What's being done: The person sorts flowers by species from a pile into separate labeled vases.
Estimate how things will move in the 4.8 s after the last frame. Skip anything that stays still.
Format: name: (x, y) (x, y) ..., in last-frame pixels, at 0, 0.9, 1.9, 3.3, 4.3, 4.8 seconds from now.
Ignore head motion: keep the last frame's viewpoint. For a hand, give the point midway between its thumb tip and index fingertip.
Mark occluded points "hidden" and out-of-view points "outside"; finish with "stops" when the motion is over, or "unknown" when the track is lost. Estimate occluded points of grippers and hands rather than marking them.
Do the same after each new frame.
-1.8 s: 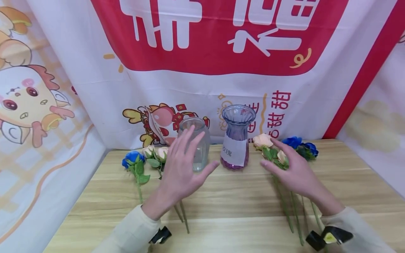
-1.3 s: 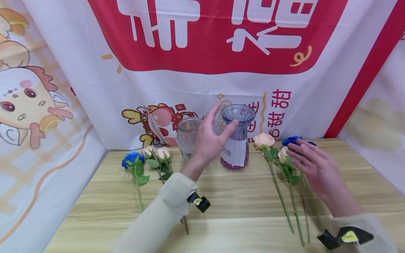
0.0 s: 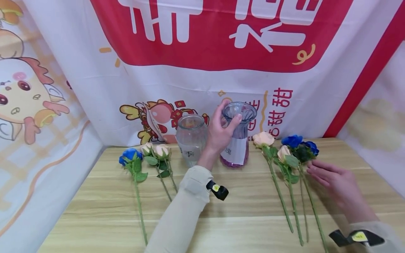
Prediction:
bright blue rose: (301, 171) (301, 173) (311, 147) hidden (326, 93) (303, 90)
right hand: (308, 164) (301, 175) (310, 161) unknown

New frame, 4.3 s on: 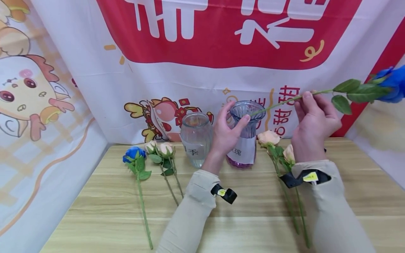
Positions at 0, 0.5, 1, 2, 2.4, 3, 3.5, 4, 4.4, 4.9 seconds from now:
bright blue rose: (337, 90) (312, 87) (289, 90) (268, 99) stops
dark blue rose: (311, 156) (311, 156) (311, 156) (311, 156) (311, 156) (311, 156) (309, 171) (307, 172) (317, 157) (335, 137)
right hand: (306, 90) (280, 92) (260, 98) (292, 126) (320, 155) (309, 174) (304, 177) (302, 175) (311, 159) (318, 135)

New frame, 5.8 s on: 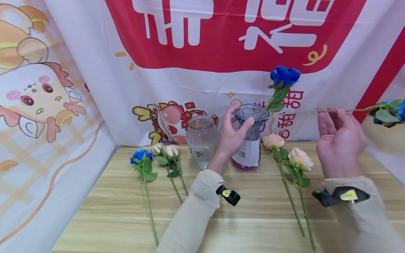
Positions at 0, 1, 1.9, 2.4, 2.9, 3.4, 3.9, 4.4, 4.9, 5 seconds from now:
dark blue rose: (354, 110) (331, 95) (279, 92) (272, 107) stops
left hand: (243, 111) (243, 111) (243, 111) (242, 111) (242, 111) (242, 111) (222, 118) (177, 146) (147, 172) (145, 177)
right hand: (338, 111) (301, 100) (265, 106) (264, 113) (261, 131) (255, 140) stops

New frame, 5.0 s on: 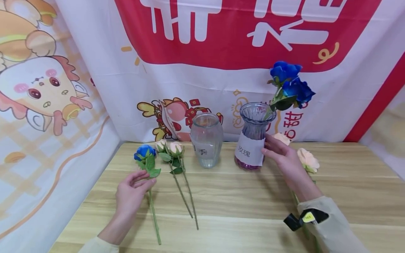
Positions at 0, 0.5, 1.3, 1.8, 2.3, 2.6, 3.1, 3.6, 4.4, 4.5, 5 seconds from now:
blue rose with light green stem: (149, 181) (147, 183) (157, 172) (164, 141) (174, 120) (180, 110) (186, 99) (200, 95) (217, 79) stops
left hand: (149, 174) (144, 181) (153, 168) (163, 140) (177, 117) (184, 107) (197, 98) (208, 95) (226, 88) stops

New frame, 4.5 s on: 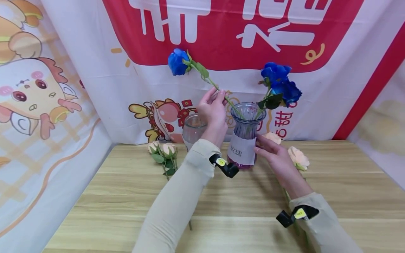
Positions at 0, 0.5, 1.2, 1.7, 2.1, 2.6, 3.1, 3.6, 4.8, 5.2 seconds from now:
blue rose with light green stem: (208, 80) (207, 79) (208, 81) (231, 88) (247, 96) (248, 99) stops
left hand: (216, 88) (216, 87) (217, 88) (234, 95) (245, 101) (226, 102) (189, 111) (191, 116) stops

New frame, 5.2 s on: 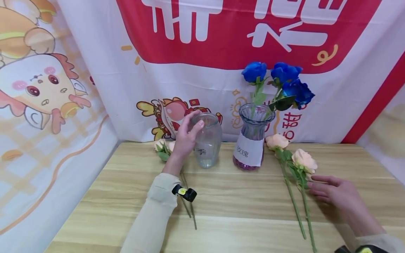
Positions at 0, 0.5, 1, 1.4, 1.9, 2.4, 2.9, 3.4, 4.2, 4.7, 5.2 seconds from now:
large peach rose: (303, 189) (303, 189) (306, 186) (313, 172) (314, 152) (307, 135) (292, 125) (276, 118) (242, 110) (217, 106) (215, 118)
right hand: (304, 179) (301, 181) (298, 179) (310, 165) (315, 146) (303, 133) (286, 123) (269, 117) (230, 111) (212, 109) (213, 115)

